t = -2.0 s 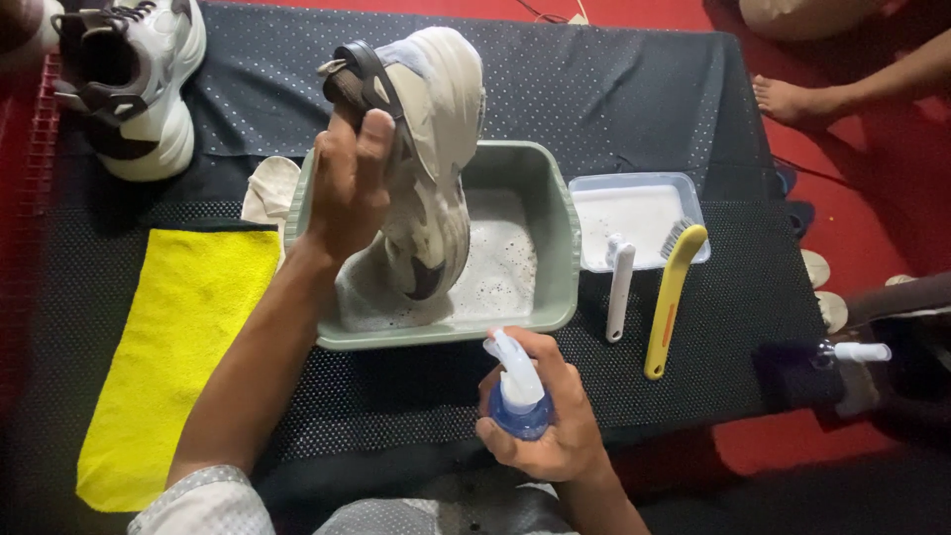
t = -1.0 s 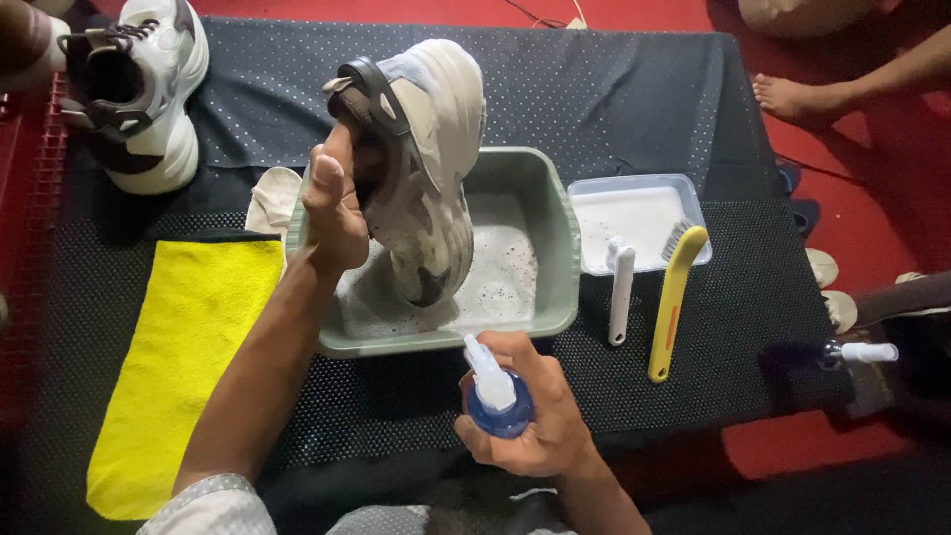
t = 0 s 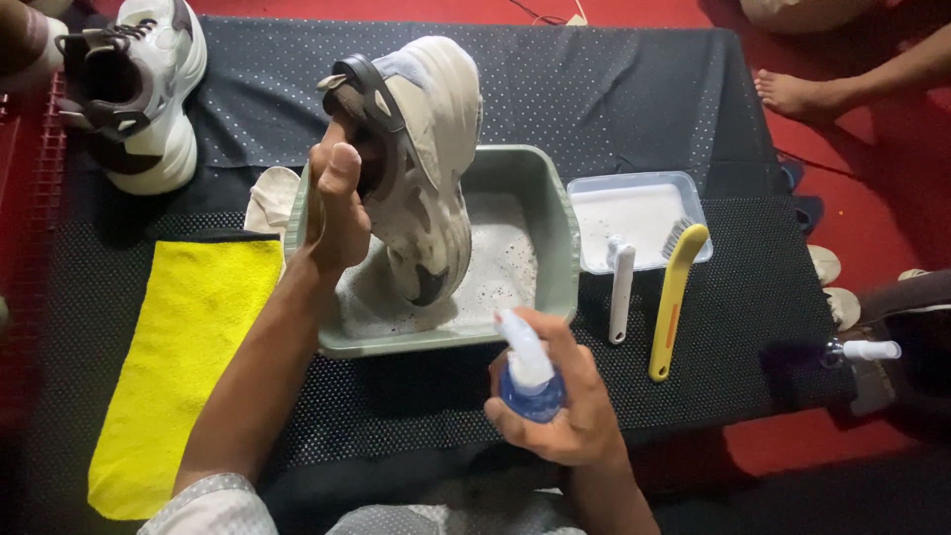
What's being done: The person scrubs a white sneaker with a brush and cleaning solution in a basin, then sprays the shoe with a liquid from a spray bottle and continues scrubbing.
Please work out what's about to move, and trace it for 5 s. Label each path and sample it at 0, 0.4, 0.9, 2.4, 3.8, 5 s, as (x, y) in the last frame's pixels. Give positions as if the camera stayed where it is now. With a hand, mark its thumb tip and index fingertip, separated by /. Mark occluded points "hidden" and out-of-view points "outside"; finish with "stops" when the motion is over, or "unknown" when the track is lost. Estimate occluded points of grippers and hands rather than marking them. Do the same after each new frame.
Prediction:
blue spray bottle with white trigger: (530, 380) (661, 409) (772, 335) (778, 342) stops
small white scrub brush: (621, 290) (621, 290) (621, 290) (627, 254) (477, 256) (487, 241)
left hand: (343, 146)/(393, 100) (405, 150)/(385, 116) (393, 151)/(371, 116) (416, 141)/(400, 156) (401, 136)/(400, 143) (400, 147)/(404, 130)
right hand: (486, 404)/(499, 334) (618, 410)/(667, 343) (744, 307)/(840, 309) (623, 259)/(617, 253) (489, 261)/(495, 252) (485, 262)/(527, 246)

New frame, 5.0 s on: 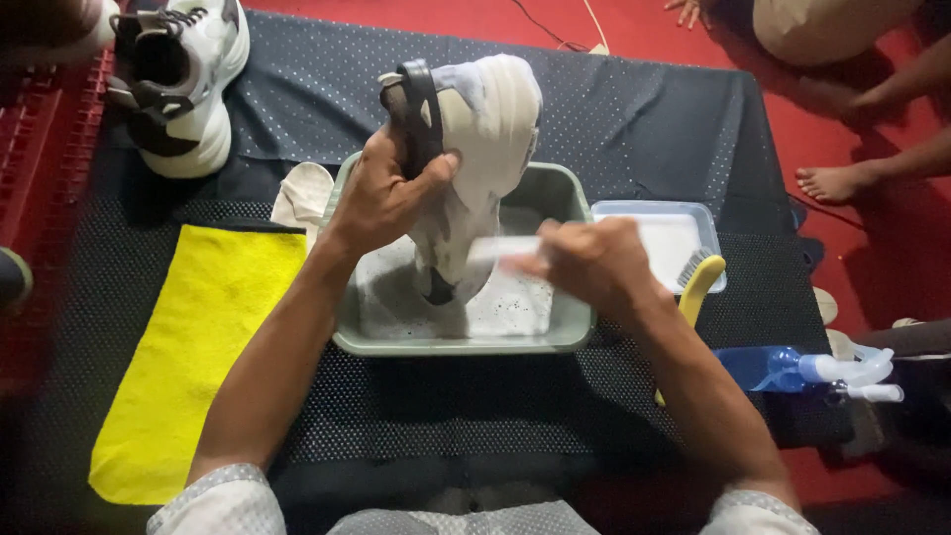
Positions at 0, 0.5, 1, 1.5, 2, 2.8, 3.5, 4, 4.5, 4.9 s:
white chunky sneaker with dark trim: (464, 174) (464, 178) (471, 173) (458, 173) (467, 171) (497, 192) stops
small white scrub brush: (520, 248) (514, 248) (506, 270) (508, 281) (528, 255) (504, 274) (491, 290) (485, 304) (489, 277) (495, 289)
left hand: (450, 151)/(453, 136) (449, 150)/(453, 135) (453, 152)/(459, 137) (447, 141)/(451, 138) (457, 141)/(458, 140) (508, 154)/(508, 134) (505, 147)/(510, 120) stops
right hand: (510, 269)/(552, 258) (503, 255)/(551, 252) (497, 284)/(540, 273) (508, 292)/(537, 277) (522, 267)/(559, 261) (531, 213)/(536, 236) (497, 227)/(527, 261) (514, 225)/(526, 255) (507, 211)/(539, 246) (502, 224)/(530, 262)

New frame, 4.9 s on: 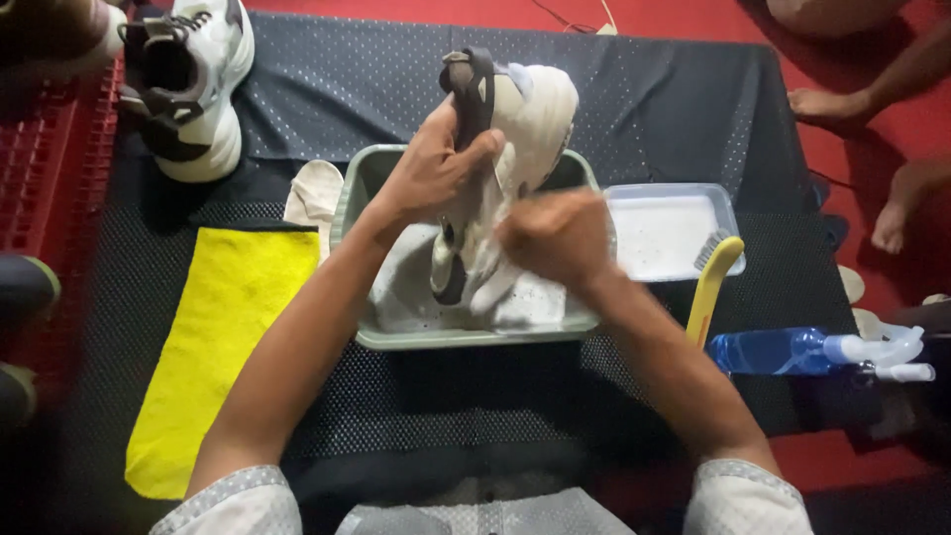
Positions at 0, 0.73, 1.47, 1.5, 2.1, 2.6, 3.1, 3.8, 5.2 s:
small white scrub brush: (502, 276) (499, 251) (512, 261) (531, 234) (537, 222) (513, 256) (489, 289) (519, 226) (533, 232)
left hand: (502, 132)/(505, 101) (498, 129)/(502, 101) (491, 132)/(497, 99) (491, 131)/(497, 103) (490, 130)/(497, 105) (488, 131)/(494, 102) (486, 127)/(491, 112) (486, 127)/(490, 118) (489, 125)/(486, 125)
right hand: (507, 212)/(536, 248) (520, 189)/(539, 225) (531, 182)/(548, 219) (538, 172)/(556, 211) (548, 168)/(570, 205) (526, 185)/(540, 222) (483, 218)/(515, 246) (531, 166)/(552, 208) (536, 179)/(562, 213)

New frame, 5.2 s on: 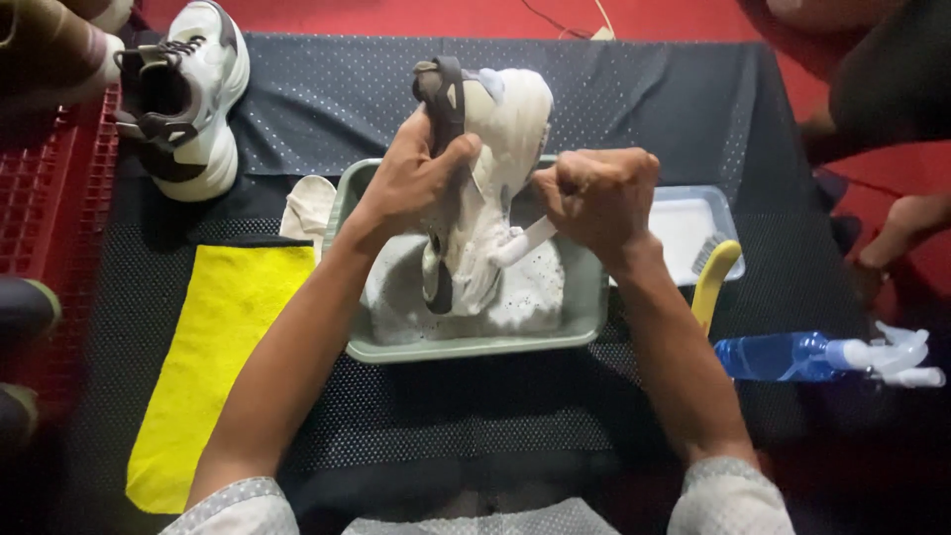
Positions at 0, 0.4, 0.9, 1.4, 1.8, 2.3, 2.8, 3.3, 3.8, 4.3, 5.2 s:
small white scrub brush: (530, 238) (523, 240) (531, 217) (513, 246) (518, 246) (501, 289) (516, 261) (538, 219) (505, 256) (489, 292) (498, 253)
right hand: (532, 184)/(559, 218) (537, 171)/(563, 205) (541, 153)/(568, 193) (515, 187)/(548, 222) (520, 183)/(556, 220) (503, 215)/(533, 246) (522, 192)/(549, 229) (545, 157)/(579, 201) (512, 195)/(534, 229) (497, 218)/(519, 247) (512, 193)/(534, 221)

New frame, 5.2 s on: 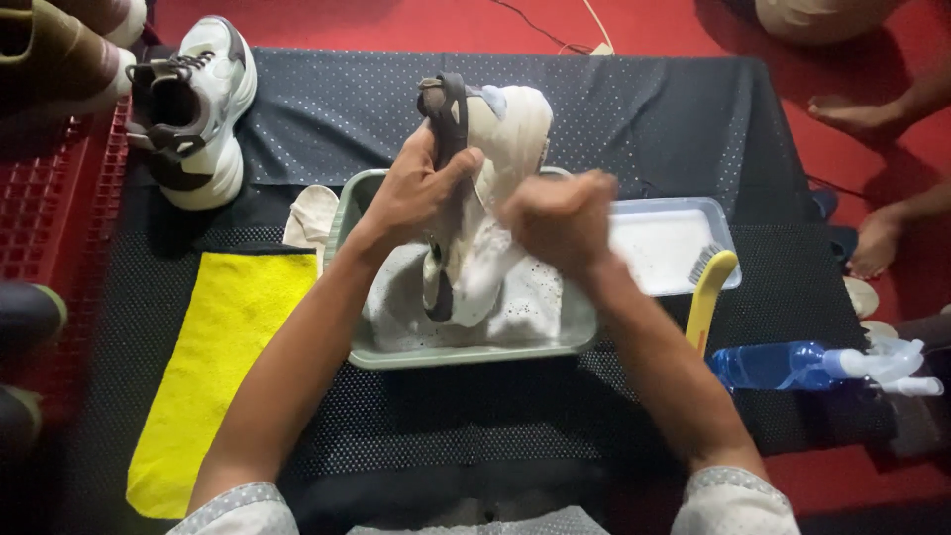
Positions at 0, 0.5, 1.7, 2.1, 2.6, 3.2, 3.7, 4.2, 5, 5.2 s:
small white scrub brush: (499, 262) (487, 280) (477, 271) (493, 266) (500, 287) (500, 246) (500, 224) (483, 242) (526, 185) (483, 239)
left hand: (487, 139)/(481, 135) (490, 136)/(484, 134) (482, 144)/(476, 139) (486, 149)/(474, 151) (492, 143)/(481, 178) (478, 143)/(473, 171) (469, 148)/(464, 182) (460, 141)/(455, 182) (453, 142)/(451, 182) (453, 146)/(451, 186)
right hand: (514, 203)/(534, 230) (490, 214)/(517, 238) (501, 183)/(517, 212) (497, 203)/(527, 235) (512, 290)/(532, 283) (502, 265)/(549, 263) (509, 251)/(550, 256) (479, 250)/(530, 265) (510, 229)/(548, 253) (484, 260)/(531, 266)

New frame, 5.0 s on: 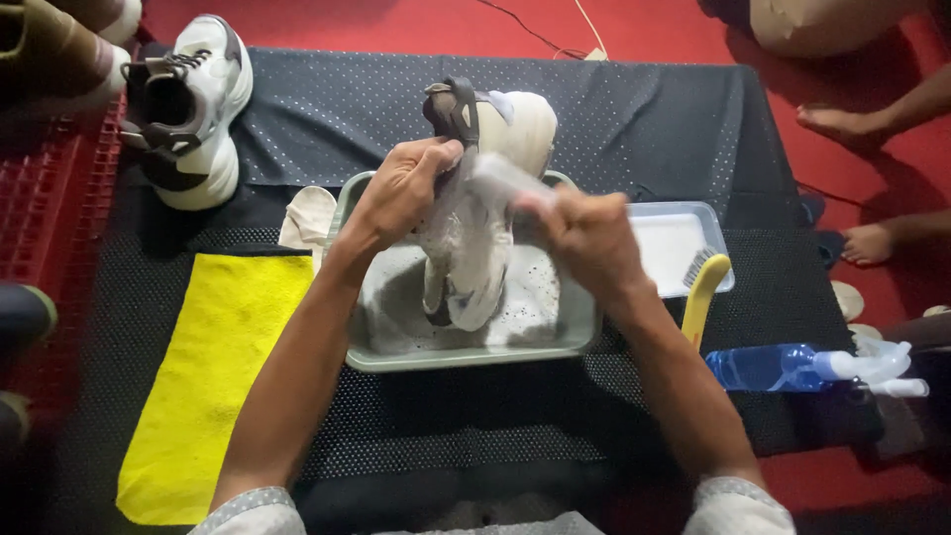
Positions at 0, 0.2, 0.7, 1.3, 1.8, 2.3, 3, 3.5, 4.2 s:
small white scrub brush: (523, 187) (481, 238) (473, 210) (522, 205) (534, 189) (487, 209) (485, 271) (479, 293) (472, 273)
left hand: (453, 145)/(451, 184) (453, 149)/(451, 187) (416, 125)/(477, 151) (462, 149)/(458, 185) (458, 144)/(450, 182) (461, 150)/(454, 186) (468, 152)/(461, 191) (473, 164)/(483, 168) (453, 166)/(467, 174)
right hand: (507, 229)/(544, 253) (483, 258)/(528, 265) (477, 229)/(528, 256) (517, 240)/(555, 257) (525, 234)/(565, 251) (497, 255)/(536, 248) (491, 292)/(546, 300) (488, 293)/(537, 303) (475, 280)/(529, 293)

